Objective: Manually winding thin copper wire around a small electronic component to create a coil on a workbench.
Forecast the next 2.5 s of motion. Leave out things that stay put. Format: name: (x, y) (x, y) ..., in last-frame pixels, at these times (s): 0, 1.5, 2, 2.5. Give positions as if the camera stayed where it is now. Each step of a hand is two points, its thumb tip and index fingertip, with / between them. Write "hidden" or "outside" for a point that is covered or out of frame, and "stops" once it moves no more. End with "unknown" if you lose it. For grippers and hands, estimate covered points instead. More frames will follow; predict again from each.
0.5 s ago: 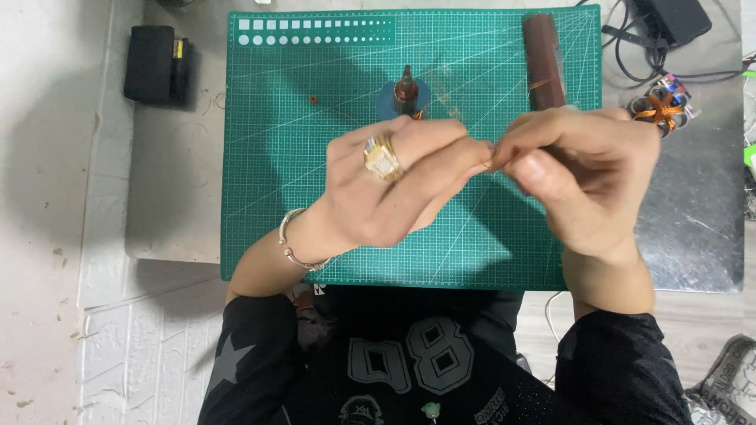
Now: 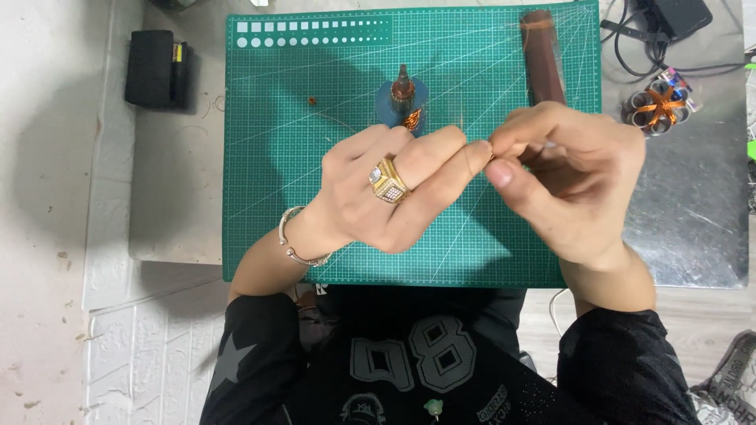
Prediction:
thin copper wire: (475, 162) (446, 118) (466, 140) (482, 117)
tiny ring-shaped coil component: (490, 150) (423, 118) (465, 136) (458, 123)
left hand: (461, 154)/(480, 143) (400, 113)/(409, 116) (430, 129)/(455, 134) (410, 106)/(441, 123)

